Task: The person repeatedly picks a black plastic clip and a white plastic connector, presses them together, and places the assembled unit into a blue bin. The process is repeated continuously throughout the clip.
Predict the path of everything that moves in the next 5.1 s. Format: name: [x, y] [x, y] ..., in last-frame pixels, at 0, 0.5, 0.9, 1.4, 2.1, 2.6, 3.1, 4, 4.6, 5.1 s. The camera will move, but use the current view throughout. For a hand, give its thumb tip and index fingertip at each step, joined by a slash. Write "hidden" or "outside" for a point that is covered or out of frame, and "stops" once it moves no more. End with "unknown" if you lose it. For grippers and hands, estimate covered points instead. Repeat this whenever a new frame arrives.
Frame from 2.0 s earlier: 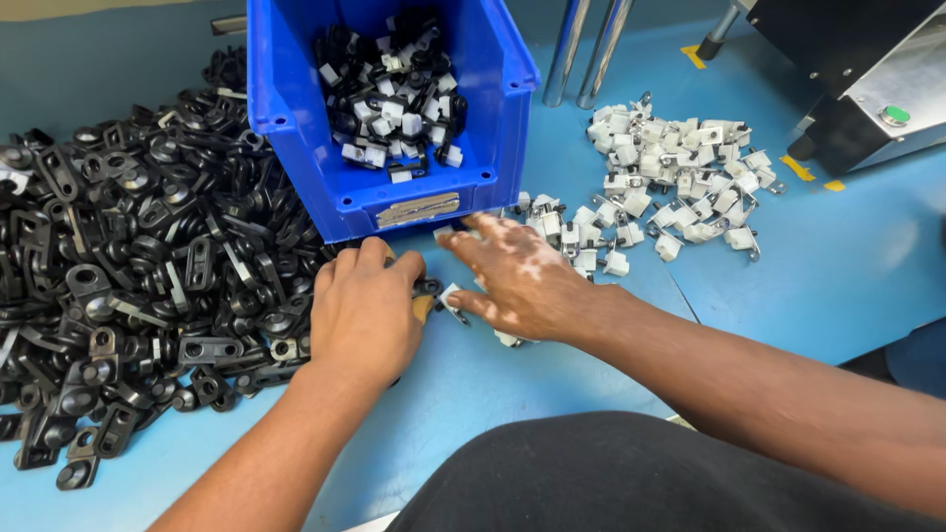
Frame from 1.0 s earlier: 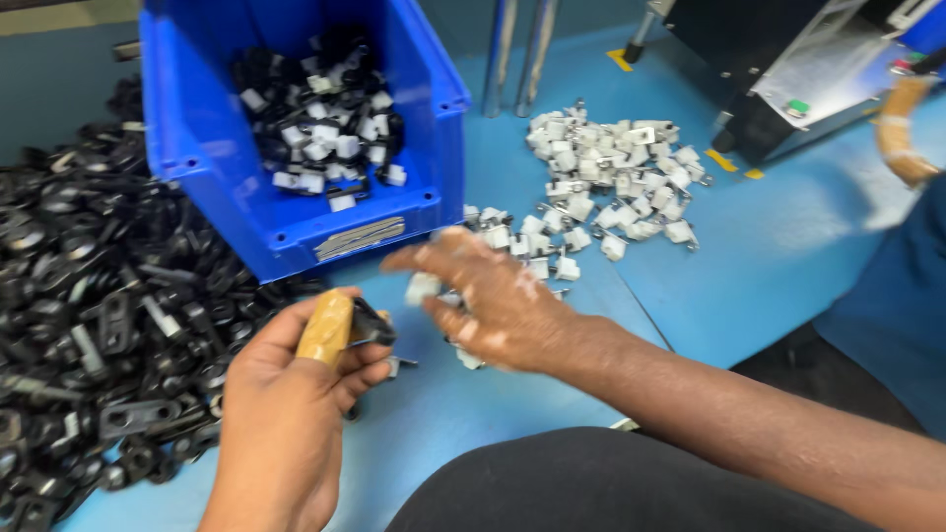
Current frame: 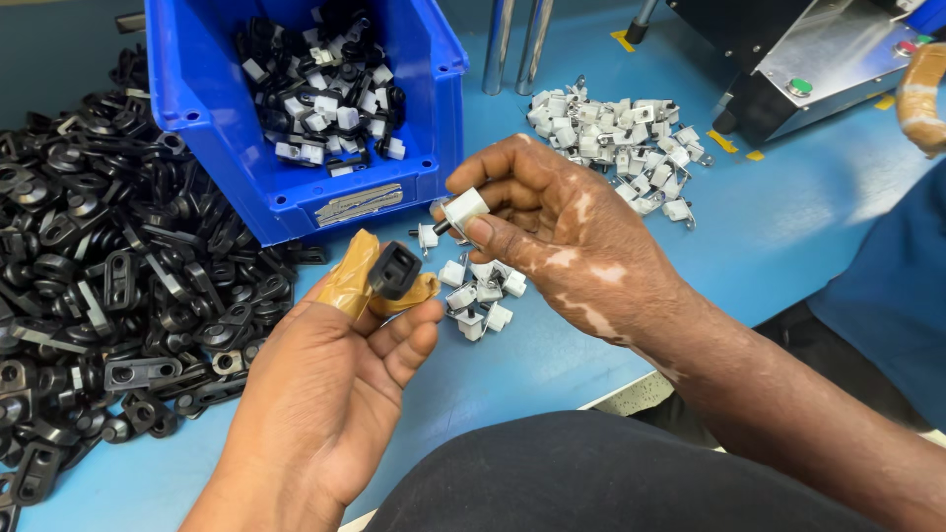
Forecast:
black plastic clip: [393, 270] [398, 264] [405, 271] [412, 268] [416, 270] [408, 267] [403, 265] [414, 284] [428, 264] [436, 245]
white plastic connector: [464, 211] [461, 206] [461, 212] [469, 217] [463, 222] [459, 224] [460, 230] [467, 238] [470, 219] [440, 212]
left hand: [364, 263]/[395, 257] [354, 246]/[392, 252] [363, 252]/[387, 255] [368, 251]/[392, 252] [374, 256]/[400, 249] [364, 252]/[388, 253] [356, 248]/[388, 253] [386, 263]/[420, 244] [370, 230]/[428, 252] [381, 225]/[414, 217]
right hand: [466, 229]/[458, 195] [461, 223]/[456, 198] [459, 226]/[452, 207] [463, 234]/[459, 209] [461, 237]/[458, 212] [456, 239]/[455, 219] [458, 246]/[454, 224] [466, 263]/[465, 235] [474, 246]/[475, 195] [454, 234]/[424, 183]

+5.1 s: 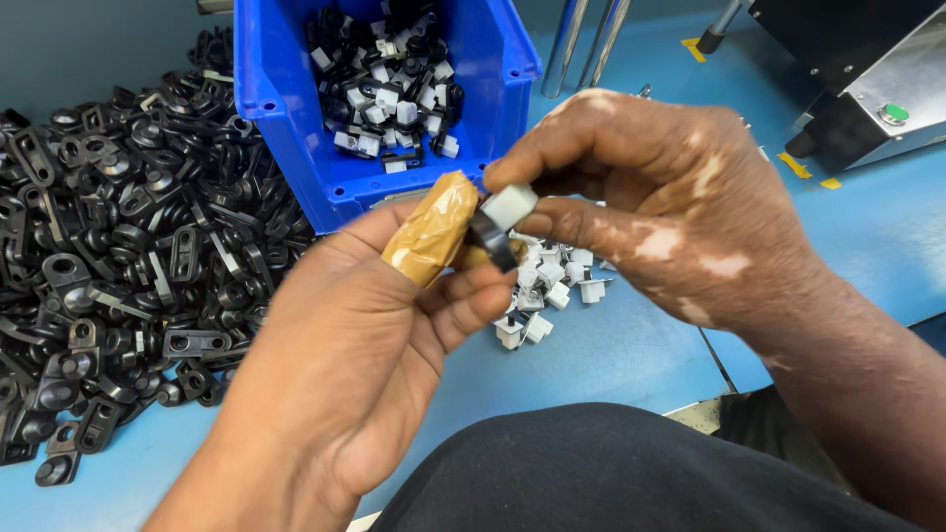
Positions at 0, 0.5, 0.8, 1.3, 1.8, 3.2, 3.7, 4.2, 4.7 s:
black plastic clip: [494, 239] [502, 202] [472, 208] [489, 198] hidden [524, 160] [470, 273] [408, 210] [354, 154]
white plastic connector: [508, 207] [519, 137] [512, 156] [531, 164] [556, 145] [541, 188] [486, 275] [412, 211] [347, 156]
black plastic clip: hidden hidden hidden hidden hidden hidden hidden [349, 299] [388, 317]
white plastic connector: hidden hidden [415, 326] [415, 326] [415, 326] [415, 326] [415, 326] [415, 326] [432, 294]
left hand: [444, 216]/[474, 211] [456, 182]/[450, 93] [417, 179]/[442, 153] [471, 134]/[476, 130] [480, 181]/[463, 161] [528, 131]/[518, 105] [420, 234]/[439, 236] [371, 298]/[349, 268] [398, 329]/[388, 300]
right hand: [519, 231]/[495, 177] [513, 177]/[501, 87] [504, 205]/[529, 128] [524, 204]/[560, 120] [514, 209]/[549, 146] [524, 283]/[608, 178] [481, 309]/[482, 250] [489, 185]/[511, 112] [432, 312]/[425, 277]

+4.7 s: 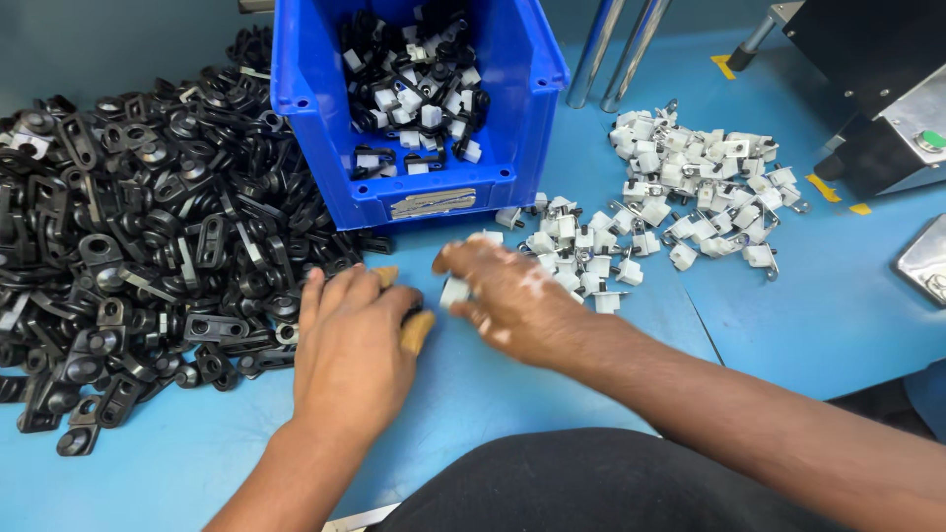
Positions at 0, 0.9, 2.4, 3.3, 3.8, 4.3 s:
black plastic clip: [409, 313] [440, 291] [521, 212] [555, 187] [546, 197] [553, 213]
white plastic connector: [455, 293] [614, 225] [587, 165] [596, 134] [600, 128] [610, 146]
left hand: [419, 326]/[411, 297] [432, 311]/[451, 276] [473, 189]/[527, 211] [518, 183]/[517, 114] [509, 169]/[520, 154] [565, 119]/[540, 119]
right hand: [453, 311]/[448, 277] [573, 253]/[568, 221] [586, 198]/[581, 155] [589, 178]/[596, 101] [593, 179]/[612, 104] [592, 163]/[646, 103]

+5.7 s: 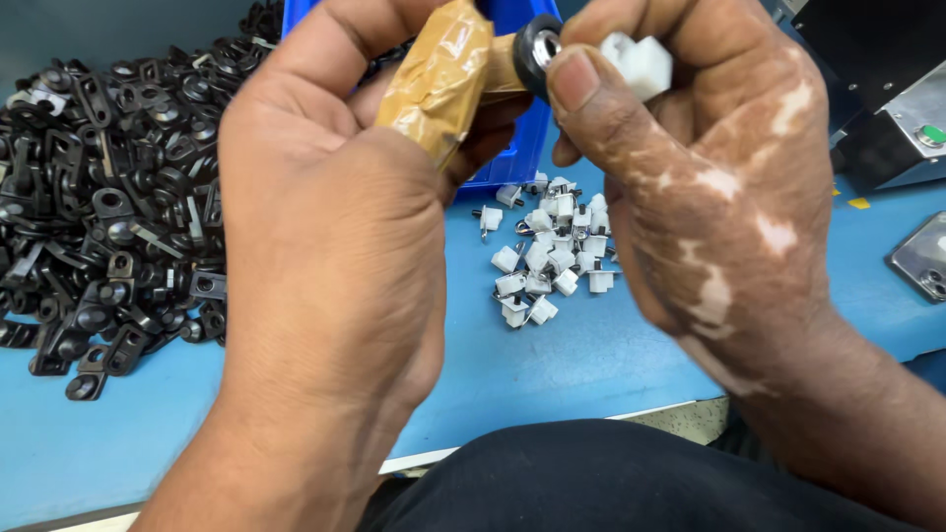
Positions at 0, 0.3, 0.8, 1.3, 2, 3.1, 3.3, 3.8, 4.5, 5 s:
black plastic clip: [537, 56] [535, 59] [554, 106] [552, 102] [545, 323] hidden hidden hidden hidden hidden
white plastic connector: [637, 66] [592, 110] [544, 172] [541, 165] [538, 334] hidden hidden hidden hidden hidden
black plastic clip: hidden hidden hidden hidden [405, 323] [391, 289] [393, 292] [378, 284] [405, 311] [494, 254]
white plastic connector: hidden hidden hidden hidden hidden hidden hidden hidden [531, 212] [602, 204]
left hand: [474, 109]/[455, 57] [493, 93]/outside [502, 153]/[494, 92] [486, 128]/[485, 85] [412, 239]/[434, 236] [420, 308]/[408, 286] [422, 313]/[415, 291] [394, 293]/[396, 273] [385, 316]/[390, 257] [487, 276]/[489, 235]
right hand: [567, 80]/[586, 51] [529, 131]/[556, 66] [512, 211]/[573, 110] [516, 223]/[584, 134] [530, 314]/[520, 262] [483, 256]/[505, 189] [474, 233]/[496, 183] [484, 261]/[497, 206] [512, 219]/[530, 197] [586, 214]/[583, 195]

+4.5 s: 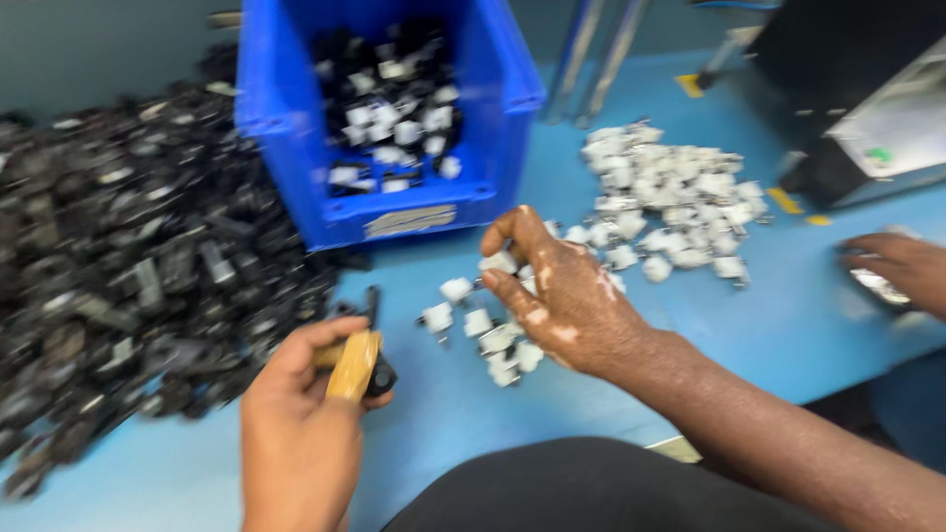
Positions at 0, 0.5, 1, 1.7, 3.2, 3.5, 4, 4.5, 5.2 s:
black plastic clip: [378, 375] [460, 312] [486, 313] [442, 305] [438, 273] [450, 243] [452, 244] [468, 207] [505, 217]
white plastic connector: [498, 266] [552, 261] [530, 276] [498, 263] [492, 229] [502, 194] [482, 215] [496, 181] [541, 171]
left hand: [359, 379]/[361, 317] [459, 330]/[460, 287] [457, 303]/[458, 289] [412, 332]/[426, 272] [393, 257]/[428, 258] [397, 227]/[434, 230] [408, 223]/[452, 226] [435, 234]/[421, 160] [484, 181]/[468, 141]
right hand: [480, 274]/[496, 250] [550, 271]/[547, 248] [549, 289]/[521, 256] [504, 260]/[488, 244] [496, 245]/[489, 219] [503, 220]/[505, 178] [495, 237]/[471, 194] [509, 226]/[503, 148] [507, 229]/[558, 157]

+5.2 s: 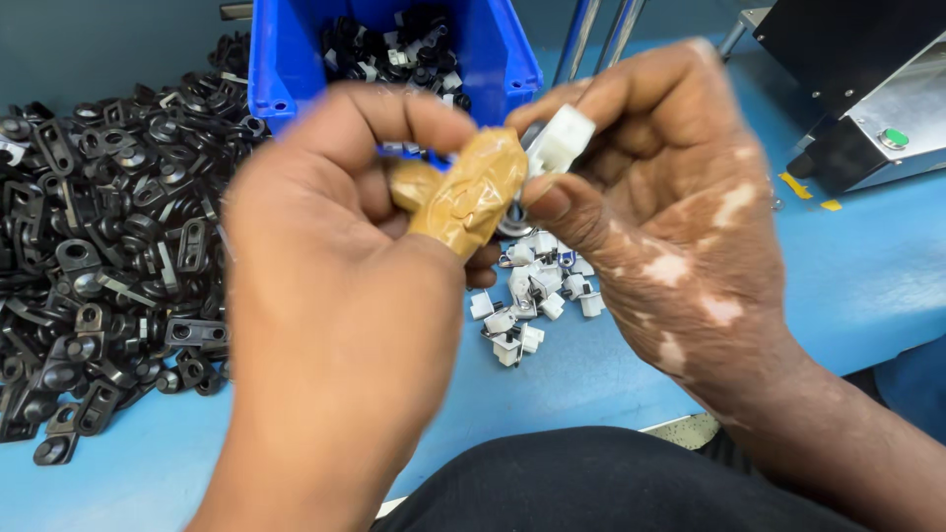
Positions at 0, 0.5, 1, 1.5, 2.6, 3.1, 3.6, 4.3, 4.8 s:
black plastic clip: [523, 185] [528, 134] [513, 95] [499, 63] [521, 74] [483, 130] [393, 67] hidden hidden
white plastic connector: [559, 142] [595, 109] [611, 109] [548, 104] [508, 118] [501, 158] [407, 55] hidden hidden
black plastic clip: hidden hidden hidden hidden hidden hidden [358, 321] [413, 289] [427, 265]
white plastic connector: hidden hidden hidden hidden hidden hidden hidden [484, 245] [525, 230]
left hand: [506, 138]/[490, 100] [469, 137]/[465, 108] [490, 145]/[460, 80] [481, 47]/outside [458, 36]/outside [426, 163]/[430, 112] [376, 347]/[342, 323] [378, 308]/[388, 261] [380, 252]/[417, 246]
right hand: [530, 181]/[581, 112] [544, 151]/[579, 87] [527, 111]/[539, 85] [521, 81]/[543, 34] [461, 85]/outside [391, 206]/[464, 45] [439, 306]/[439, 255] [478, 261]/[475, 223] [536, 219]/[515, 209]

